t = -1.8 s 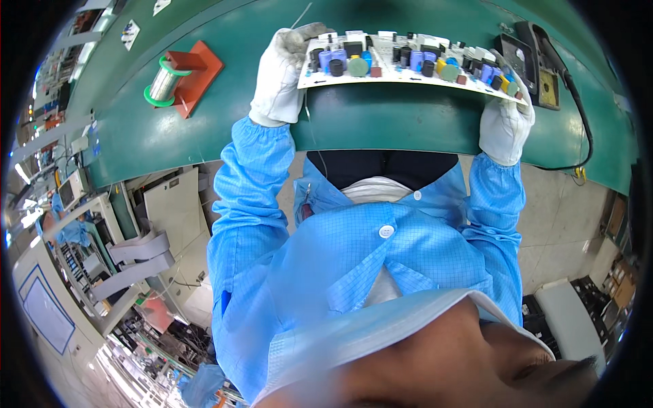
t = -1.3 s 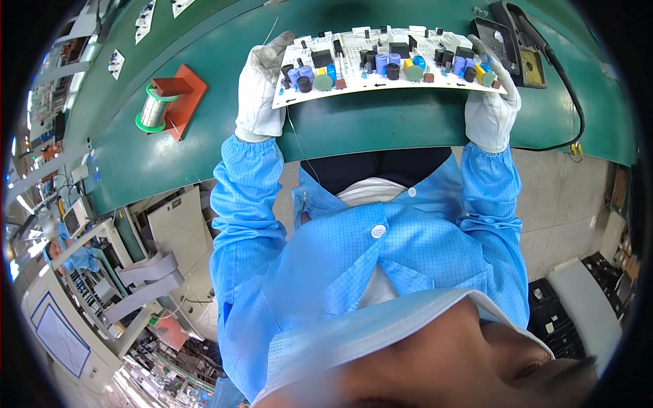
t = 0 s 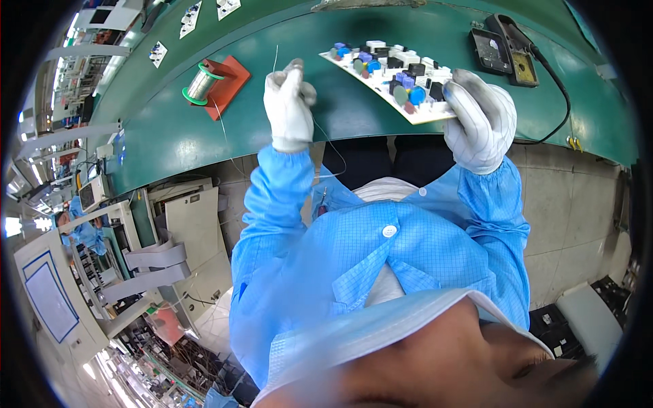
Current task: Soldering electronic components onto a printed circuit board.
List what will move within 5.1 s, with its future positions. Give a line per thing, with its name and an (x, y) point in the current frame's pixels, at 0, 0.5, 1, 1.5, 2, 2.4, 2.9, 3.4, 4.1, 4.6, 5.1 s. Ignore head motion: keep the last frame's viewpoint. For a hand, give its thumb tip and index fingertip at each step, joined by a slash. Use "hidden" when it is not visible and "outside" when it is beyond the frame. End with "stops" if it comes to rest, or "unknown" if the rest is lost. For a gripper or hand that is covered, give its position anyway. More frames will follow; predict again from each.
white and green three-section circuit board panel: (396, 80) (382, 107) (384, 123) (392, 120) (394, 126) (394, 133) (397, 163) (407, 165) (405, 131) (391, 117) (378, 80)
thin silver solder wire: (276, 59) (309, 85) (292, 74) (311, 71) (315, 72) (315, 75) (318, 79) (297, 90) (357, 102) (389, 111) (368, 44)
left hand: (303, 74)/(296, 74) (380, 145)/(330, 97) (255, 114)/(298, 97) (286, 105)/(317, 90) (340, 111)/(337, 88) (297, 116)/(324, 97) (280, 113)/(315, 99) (281, 122)/(306, 118) (393, 185)/(352, 153) (392, 135)/(365, 120) (380, 77)/(347, 66)
right hand: (443, 101)/(445, 84) (413, 140)/(417, 117) (459, 116)/(469, 80) (468, 126)/(473, 102) (463, 134)/(478, 116) (466, 143)/(486, 128) (479, 179)/(508, 155) (482, 151)/(504, 126) (463, 138)/(475, 130) (431, 129)/(441, 109) (390, 73)/(408, 64)

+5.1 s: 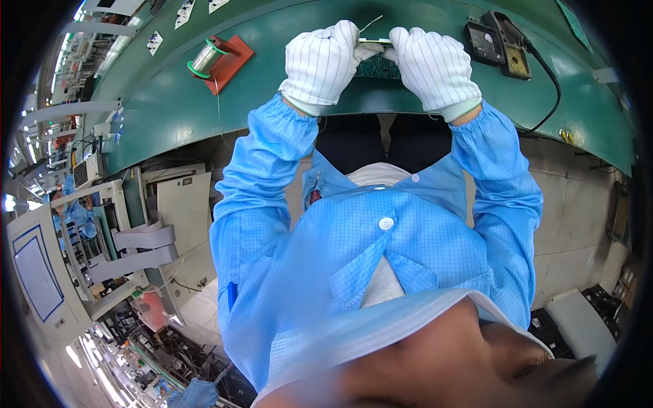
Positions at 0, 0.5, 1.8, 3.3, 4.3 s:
black-handled soldering iron: (524, 43) (524, 43) (524, 43) (532, 51) (441, 74)
thin silver solder wire: (368, 24) (375, 30) outside (409, 63) (401, 69)
left hand: (377, 54)/(348, 43) (368, 45)/(346, 47) outside (390, 71)/(386, 59) (390, 76)/(381, 70)
right hand: (387, 53)/(404, 45) (386, 47)/(403, 39) outside (532, 51)/(533, 55) (443, 95)/(451, 84)

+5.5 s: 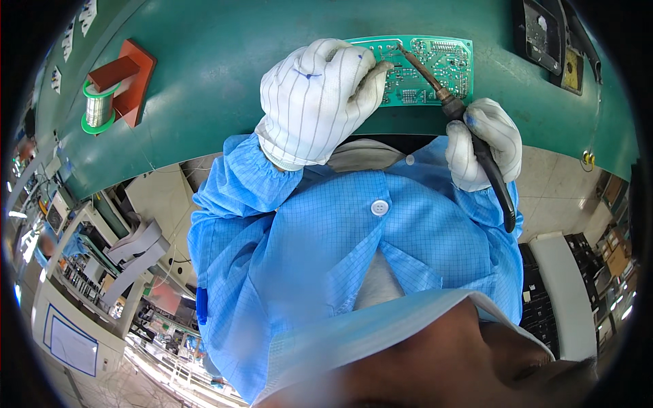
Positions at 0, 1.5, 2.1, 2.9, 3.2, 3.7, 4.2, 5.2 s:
small single circuit board: (406, 71) (418, 68) (418, 71) (416, 93) (420, 107) (423, 85) (413, 68) (411, 58)
black-handled soldering iron: (459, 116) (424, 114) (424, 113) (504, 74) (505, 96) (520, 80) (483, 114) (463, 121)
thin silver solder wire: (388, 54) (396, 50) (395, 48) (394, 109) (388, 85) (377, 47) (363, 11) (356, 5)
left hand: (377, 67)/(362, 66) (388, 64)/(382, 50) (389, 61)/(378, 48) (384, 120)/(355, 112) (395, 127)/(401, 85) (385, 97)/(404, 65) (354, 72)/(390, 63) (354, 69)/(387, 61)
right hand: (451, 120)/(465, 116) (420, 120)/(425, 114) (421, 120)/(425, 118) (472, 88)/(488, 73) (470, 119)/(487, 107) (492, 101)/(512, 84) (479, 132)/(500, 124) (455, 141)/(465, 129)

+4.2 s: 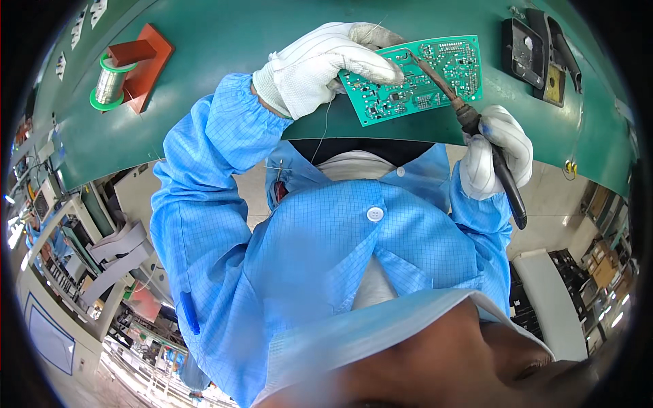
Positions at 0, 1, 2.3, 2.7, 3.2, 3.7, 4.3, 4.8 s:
small single circuit board: (413, 80) (412, 72) (408, 69) (409, 70) (410, 69) (418, 76) (429, 87) (434, 84)
black-handled soldering iron: (472, 122) (453, 125) (442, 112) (447, 117) (471, 111) (521, 79) (500, 71) (532, 104)
thin silver solder wire: (375, 28) (369, 22) (365, 19) (366, 20) (366, 18) (372, 21) (387, 64) (309, 19)
left hand: (361, 81)/(395, 74) (361, 78)/(392, 72) (385, 69)/(403, 46) (375, 66)/(400, 64) (364, 77)/(392, 60) (379, 81)/(381, 51) (396, 83)/(415, 66) (398, 88)/(415, 71)
right hand: (469, 135)/(488, 125) (448, 144)/(458, 129) (419, 133)/(428, 121) (423, 136)/(439, 124) (463, 128)/(473, 115) (524, 100)/(528, 83) (490, 88)/(498, 70) (514, 108)/(523, 91)

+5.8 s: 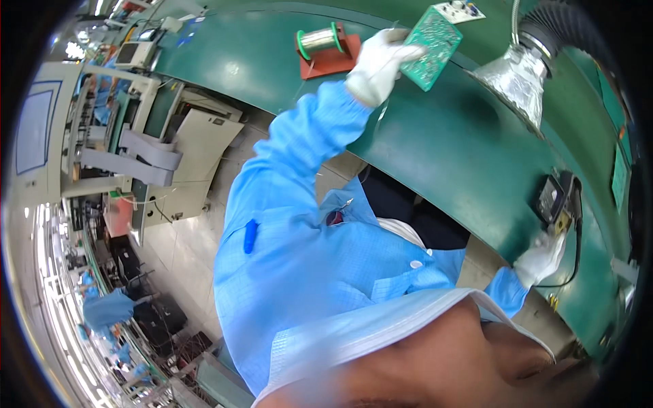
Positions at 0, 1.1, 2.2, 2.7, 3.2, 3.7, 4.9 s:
small single circuit board: (431, 47) (468, 20) (468, 20) (468, 20) (468, 20) (468, 20) hidden
white and green three-section circuit board panel: (619, 175) (619, 175) (619, 212) (461, 214) (475, 147) (462, 138) (461, 148)
black-handled soldering iron: (571, 209) (579, 218) (579, 218) (579, 218) (579, 218) (579, 235) (529, 189)
thin silver solder wire: (392, 29) hidden (444, 162) (404, 142) (362, 123) (417, 83) (385, 126)
left hand: (417, 58)/(405, 36) (417, 138)/(414, 135) (439, 166)/(437, 162) (399, 140)/(403, 136) (354, 128)/(358, 124) (425, 106)/(410, 94) (411, 109)/(410, 94)
right hand: (556, 231)/(561, 223) (598, 179)/(604, 181) unknown

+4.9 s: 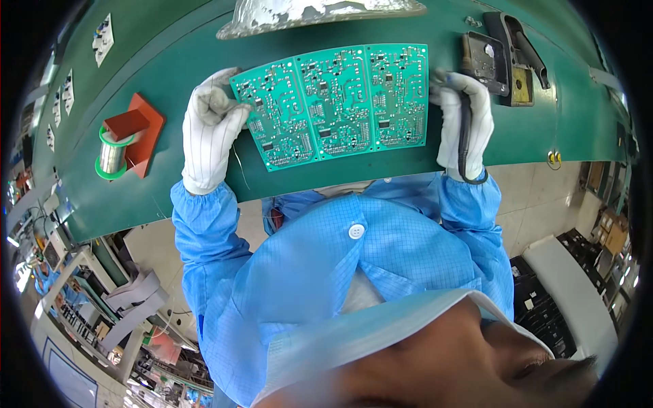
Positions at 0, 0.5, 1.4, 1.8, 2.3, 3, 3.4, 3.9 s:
white and green three-section circuit board panel: (335, 104) (332, 109) (326, 119) (335, 122) stops
black-handled soldering iron: (466, 87) (464, 83) (447, 85) (467, 99) (450, 108) (456, 104) (465, 107) (516, 127)
thin silver solder wire: (235, 155) (205, 86) (205, 84) (272, 69) (389, 66) (390, 63) (365, 78) (331, 101)
left hand: (246, 107)/(232, 92) (233, 114)/(216, 106) (229, 114)/(226, 103) (298, 84)/(295, 72) (374, 71)/(366, 61) (374, 70)/(369, 57) (385, 60)/(378, 48) (314, 114)/(315, 102)
right hand: (446, 88)/(450, 76) (432, 100)/(450, 88) (421, 103)/(429, 85) (459, 108)/(473, 95) (447, 117)/(457, 106) (458, 111)/(463, 98) (465, 113)/(471, 100) (507, 128)/(516, 122)

